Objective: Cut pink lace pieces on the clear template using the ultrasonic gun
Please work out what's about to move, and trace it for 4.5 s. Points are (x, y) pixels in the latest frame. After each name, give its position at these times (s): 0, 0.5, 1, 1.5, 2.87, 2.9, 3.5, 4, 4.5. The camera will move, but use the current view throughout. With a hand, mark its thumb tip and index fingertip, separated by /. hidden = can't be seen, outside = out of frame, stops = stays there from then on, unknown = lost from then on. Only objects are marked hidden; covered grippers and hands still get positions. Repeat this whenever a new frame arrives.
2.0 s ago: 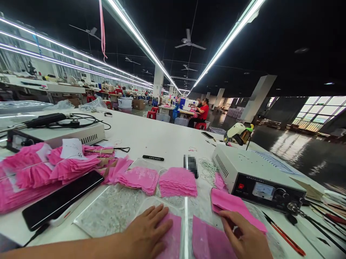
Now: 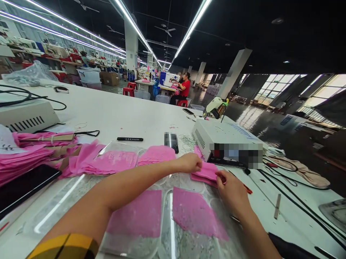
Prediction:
thin pink fabric piece: (208, 170) (214, 170) (213, 169) (213, 171) (202, 193) (203, 191) (198, 211) (201, 214) (196, 211)
thin pink fabric piece: hidden hidden hidden hidden (194, 187) (195, 184) (194, 209) (197, 211) (198, 215)
left hand: (202, 171)/(200, 167) (202, 171)/(200, 169) (203, 165)/(200, 163) (204, 163)/(201, 161) (194, 177)/(192, 175) (194, 175)/(193, 174) (179, 206)/(183, 210) (185, 204)/(186, 212) (183, 215)/(189, 214)
right hand: (219, 177)/(214, 175) (216, 179)/(212, 179) (213, 175)/(211, 172) (215, 175)/(210, 174) (215, 183)/(210, 183) (216, 182)/(210, 182) (218, 223)/(205, 221) (212, 224)/(208, 212) (214, 194)/(207, 192)

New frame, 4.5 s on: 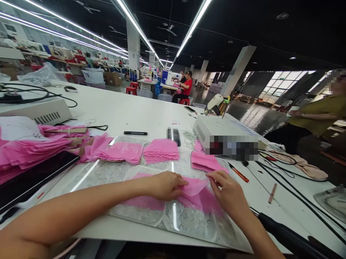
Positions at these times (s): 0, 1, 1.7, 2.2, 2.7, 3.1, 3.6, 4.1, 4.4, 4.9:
thin pink fabric piece: (194, 187) (148, 194) (149, 192) (149, 191) (142, 177) stops
thin pink fabric piece: (203, 199) (203, 199) (203, 199) (187, 188) (187, 187) (199, 193) (194, 180) (193, 176) (197, 183) (194, 193)
left hand: (183, 192)/(188, 192) (160, 177)/(157, 175) (138, 187)/(146, 172) (136, 184)/(143, 170) (164, 182)/(168, 178) (196, 189)/(192, 178) (187, 172)/(188, 167) (186, 165)/(188, 167) (188, 169)/(190, 174) (185, 198)/(183, 201)
right hand: (211, 176)/(204, 176) (171, 173)/(167, 175) (169, 174)/(168, 180) (193, 194)/(189, 194) (198, 193)/(197, 199) (202, 182)/(201, 186) (207, 174)/(203, 174) (208, 169)/(204, 170) (217, 177)/(211, 177) (220, 202)/(211, 199)

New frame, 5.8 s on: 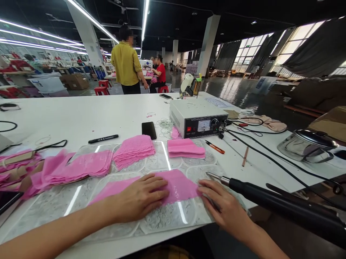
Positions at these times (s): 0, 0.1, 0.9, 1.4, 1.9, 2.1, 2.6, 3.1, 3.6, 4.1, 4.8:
black ultrasonic cutting gun: (280, 205) (280, 205) (281, 203) (282, 202) (277, 202) (275, 201) (243, 197) (213, 194) (205, 193) (201, 194) (194, 190)
left hand: (163, 203)/(171, 195) (162, 203)/(171, 195) (176, 201)/(186, 194) (176, 201)/(185, 194) (176, 201)/(185, 194) (176, 201)/(186, 195) (157, 196)/(167, 193) (145, 209)/(157, 203) (147, 209)/(158, 201) (147, 208)/(158, 201) (119, 192)/(123, 190)

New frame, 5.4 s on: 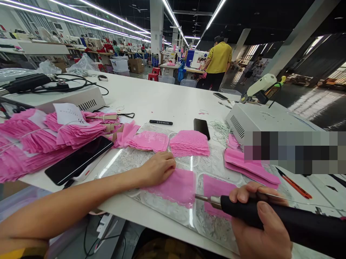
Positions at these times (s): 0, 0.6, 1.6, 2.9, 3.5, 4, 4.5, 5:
black ultrasonic cutting gun: (278, 219) (284, 216) (286, 226) (212, 206) (178, 194) (176, 193) (183, 185) (181, 181)
left hand: (173, 168)/(172, 172) (176, 177)/(179, 180) (176, 206)/(184, 198) (134, 186)/(151, 187) (138, 186)/(151, 187) (137, 187)/(151, 187) (127, 187)/(143, 192) (128, 187)/(142, 192)
right hand: (257, 202)/(261, 196) (258, 198)/(257, 191) (262, 207)/(262, 199) (211, 194)/(216, 185) (166, 182)/(171, 177) (163, 182)/(167, 181) (169, 173)/(174, 169) (167, 172)/(172, 171)

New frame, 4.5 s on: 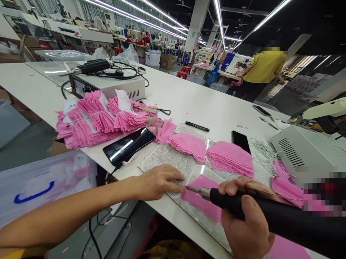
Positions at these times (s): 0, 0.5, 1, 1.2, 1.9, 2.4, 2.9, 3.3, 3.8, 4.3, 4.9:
black ultrasonic cutting gun: (269, 214) (266, 209) (315, 188) (313, 180) (295, 180) (293, 179) outside outside outside outside outside
left hand: (168, 183)/(183, 193) (169, 183)/(182, 193) (194, 195)/(204, 193) (196, 192)/(207, 190) (198, 194)/(205, 191) (197, 193)/(204, 191) (192, 189)/(205, 190) stops
right hand: (242, 192)/(249, 189) (239, 189)/(245, 189) (270, 168)/(274, 166) (269, 163)/(272, 161) (258, 165)/(262, 163) (251, 165)/(258, 164) (304, 180)/(312, 181) (300, 181)/(306, 183) (323, 197)/(326, 195) (316, 195)/(321, 195) (332, 213)/(330, 207)

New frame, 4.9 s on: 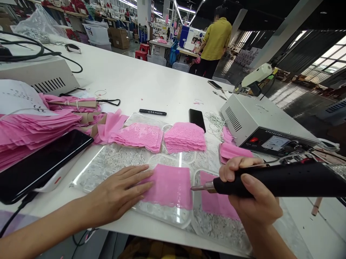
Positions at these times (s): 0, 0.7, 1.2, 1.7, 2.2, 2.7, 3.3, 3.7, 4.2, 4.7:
black ultrasonic cutting gun: (276, 181) (260, 164) (244, 159) (232, 154) (227, 153) (218, 154) (201, 156) (197, 157) (190, 164) (181, 171)
left hand: (141, 192)/(156, 186) (129, 197)/(145, 187) (129, 198)/(144, 188) (126, 202)/(140, 192) (122, 204)/(136, 194) (120, 205)/(134, 193) (123, 209)/(136, 194) (124, 210)/(136, 195) (123, 212)/(135, 196) (122, 213)/(133, 198)
right hand: (244, 175)/(243, 169) (226, 156)/(231, 153) (211, 151)/(217, 151) (200, 149)/(206, 147) (199, 148)/(204, 145) (194, 150)/(201, 148) (176, 152)/(182, 148) (174, 154)/(180, 151) (168, 159)/(175, 157) (160, 165)/(164, 162)

